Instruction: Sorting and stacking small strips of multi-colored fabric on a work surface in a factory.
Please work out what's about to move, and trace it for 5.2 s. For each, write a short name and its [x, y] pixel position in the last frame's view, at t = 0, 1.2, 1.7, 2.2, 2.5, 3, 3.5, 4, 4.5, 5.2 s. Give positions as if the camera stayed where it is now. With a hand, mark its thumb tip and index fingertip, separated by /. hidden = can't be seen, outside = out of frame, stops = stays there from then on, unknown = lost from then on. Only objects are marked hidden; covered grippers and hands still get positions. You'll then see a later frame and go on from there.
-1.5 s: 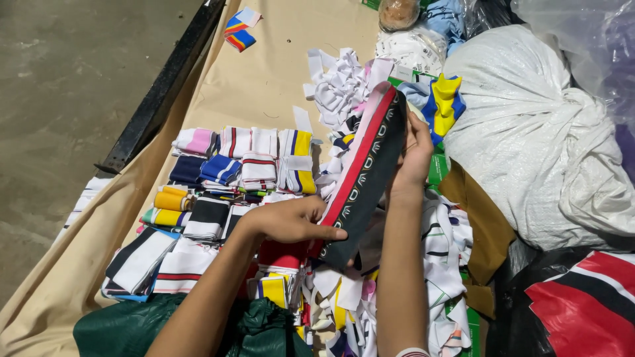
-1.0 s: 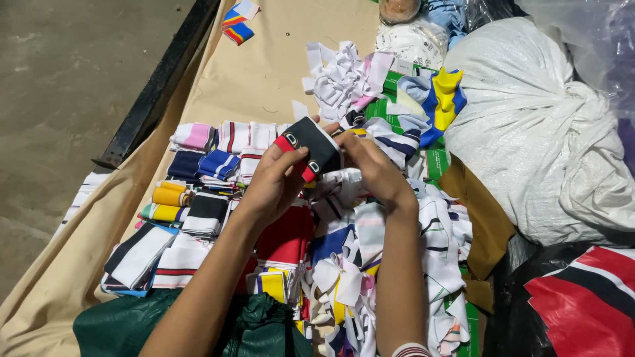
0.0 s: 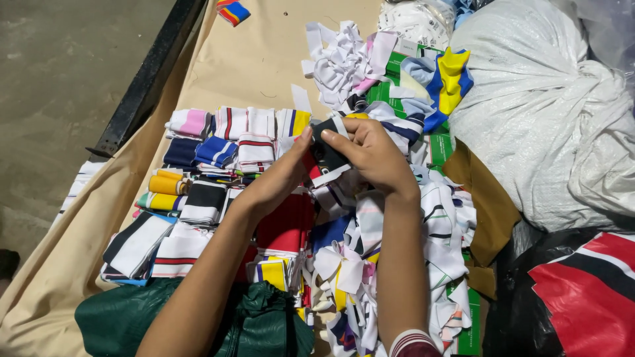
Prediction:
black and red patterned fabric strip: [327, 149] [298, 138] [289, 140] [330, 140] [346, 143] [320, 180] [312, 145] [319, 150] [327, 147] [321, 147]
left hand: [321, 116]/[334, 123] [289, 118]/[310, 104] [260, 110]/[272, 89] [233, 108]/[233, 84] [228, 106]/[243, 85] [269, 116]/[303, 104] [306, 132]/[333, 114] [325, 149]/[334, 107] [321, 158]/[326, 104] [317, 136]/[320, 132]
right hand: [327, 137]/[320, 140] [324, 148]/[316, 160] [335, 156]/[325, 167] [404, 160]/[394, 167] [409, 162]/[400, 172] [379, 181]/[377, 195] [325, 141]/[318, 163] [321, 139]/[316, 162] [329, 137]/[327, 157] [321, 133]/[327, 139]

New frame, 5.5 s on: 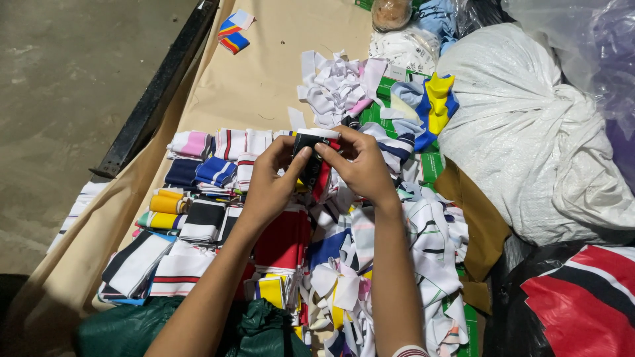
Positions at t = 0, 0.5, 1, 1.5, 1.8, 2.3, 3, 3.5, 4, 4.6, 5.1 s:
black and red patterned fabric strip: [315, 162] [311, 164] [313, 165] [311, 167] [311, 169] [313, 166] [347, 162] [346, 159] [294, 166] [289, 164] [310, 165]
left hand: [309, 150]/[313, 147] [296, 149]/[303, 144] [293, 145]/[313, 145] [296, 146]/[312, 150] [296, 146]/[312, 151] [304, 146]/[316, 145] [342, 209]/[338, 210] [331, 191]/[329, 211] [279, 140]/[307, 150] [262, 142]/[307, 139] [289, 141]/[331, 162]
right hand: [316, 145]/[316, 143] [320, 137]/[308, 135] [316, 138]/[307, 127] [315, 143]/[314, 135] [315, 144]/[314, 134] [319, 144]/[319, 140] [386, 119]/[378, 115] [388, 117]/[382, 110] [315, 185]/[308, 177] [315, 186]/[306, 179] [328, 132]/[326, 128]

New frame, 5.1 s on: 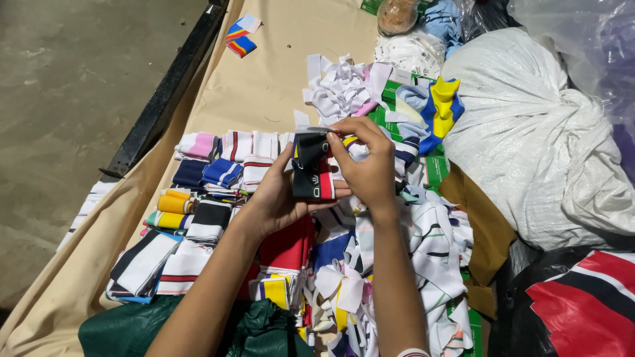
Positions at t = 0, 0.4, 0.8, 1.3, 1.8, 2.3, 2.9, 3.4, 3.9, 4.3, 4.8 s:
black and red patterned fabric strip: [314, 167] [300, 172] [335, 168] [332, 159] [294, 171] [291, 161] [313, 155] [296, 149] [306, 165] [308, 155] [330, 178]
left hand: [292, 142]/[335, 163] [280, 136]/[321, 154] [339, 172]/[351, 197] [324, 159]/[339, 183] [281, 130]/[317, 152] [290, 141]/[302, 149] [310, 155]/[317, 164] [282, 144]/[272, 139] [300, 173]/[276, 141] [298, 166]/[297, 168] [287, 194]/[298, 171]
right hand: [331, 134]/[330, 130] [311, 163]/[308, 157] [360, 126]/[358, 126] [370, 118]/[366, 119] [305, 171]/[303, 166] [320, 147]/[307, 150] [320, 146]/[321, 145] [314, 148]/[318, 140] [310, 150]/[313, 144] [313, 141]/[314, 135] [326, 166]/[327, 166]

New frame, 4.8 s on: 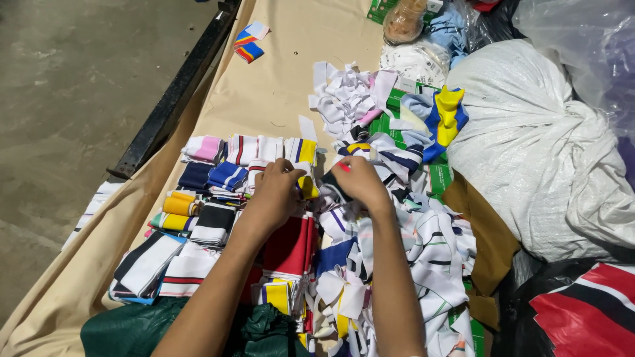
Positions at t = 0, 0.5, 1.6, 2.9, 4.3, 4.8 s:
black and red patterned fabric strip: [335, 182] [326, 203] [302, 168] [273, 248] [254, 229] [256, 220]
left hand: [293, 198]/[304, 175] [300, 199]/[298, 183] [291, 155]/[284, 138] [207, 124]/[242, 133] [257, 256]/[254, 246] [270, 251]/[264, 248]
right hand: [332, 170]/[332, 171] [314, 188]/[315, 189] [307, 171]/[311, 140] [272, 230]/[265, 222] [254, 216]/[251, 205] [269, 207]/[266, 203]

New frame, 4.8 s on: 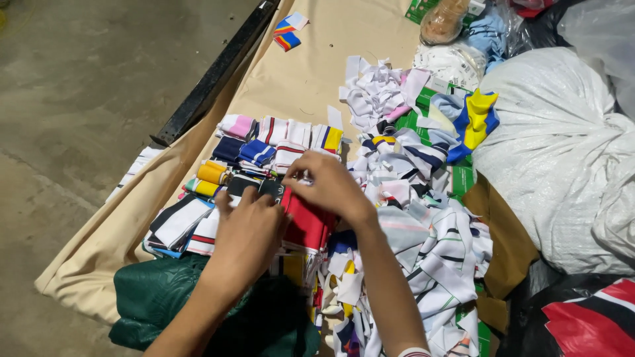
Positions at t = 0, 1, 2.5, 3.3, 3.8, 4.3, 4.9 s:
navy fabric strip with white edge: [422, 155] [422, 155] [368, 125] [372, 129] [355, 124] [376, 130] [422, 116]
white fabric strip with yellow and purple stripes: [383, 143] [372, 150] [374, 170] stops
left hand: [286, 222]/[280, 220] [366, 167]/[360, 141] [358, 150]/[369, 145] [368, 152]/[362, 147] [359, 144]/[367, 141] [358, 169]/[368, 160] [370, 175]/[385, 159]
right hand: [289, 181]/[287, 177] [374, 164]/[374, 157] [378, 129]/[375, 112] [366, 147]/[360, 118] [390, 115]/[362, 152] [399, 126]/[391, 123] [449, 115]/[449, 95]

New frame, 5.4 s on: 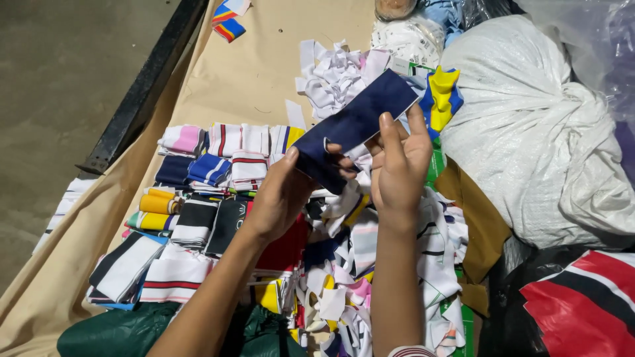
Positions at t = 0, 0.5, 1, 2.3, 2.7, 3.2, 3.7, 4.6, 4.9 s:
navy fabric strip with white edge: [352, 124] [304, 148] [338, 121] [343, 131] [309, 136] [302, 130] [320, 149] [306, 145] [310, 138]
left hand: [296, 149]/[341, 146] [274, 135]/[308, 121] [326, 164]/[330, 183] [324, 147]/[333, 145] [285, 129]/[300, 120] [278, 128]/[288, 121] [312, 138]/[314, 134] [282, 119]/[300, 103] [271, 108]/[273, 109]
right hand: [390, 127]/[403, 106] [322, 174]/[322, 172] [338, 123]/[341, 90] [354, 121]/[358, 112] [312, 169]/[308, 152] [342, 147]/[342, 146] [359, 132]/[341, 162] [336, 156]/[347, 174] [358, 152]/[370, 138]

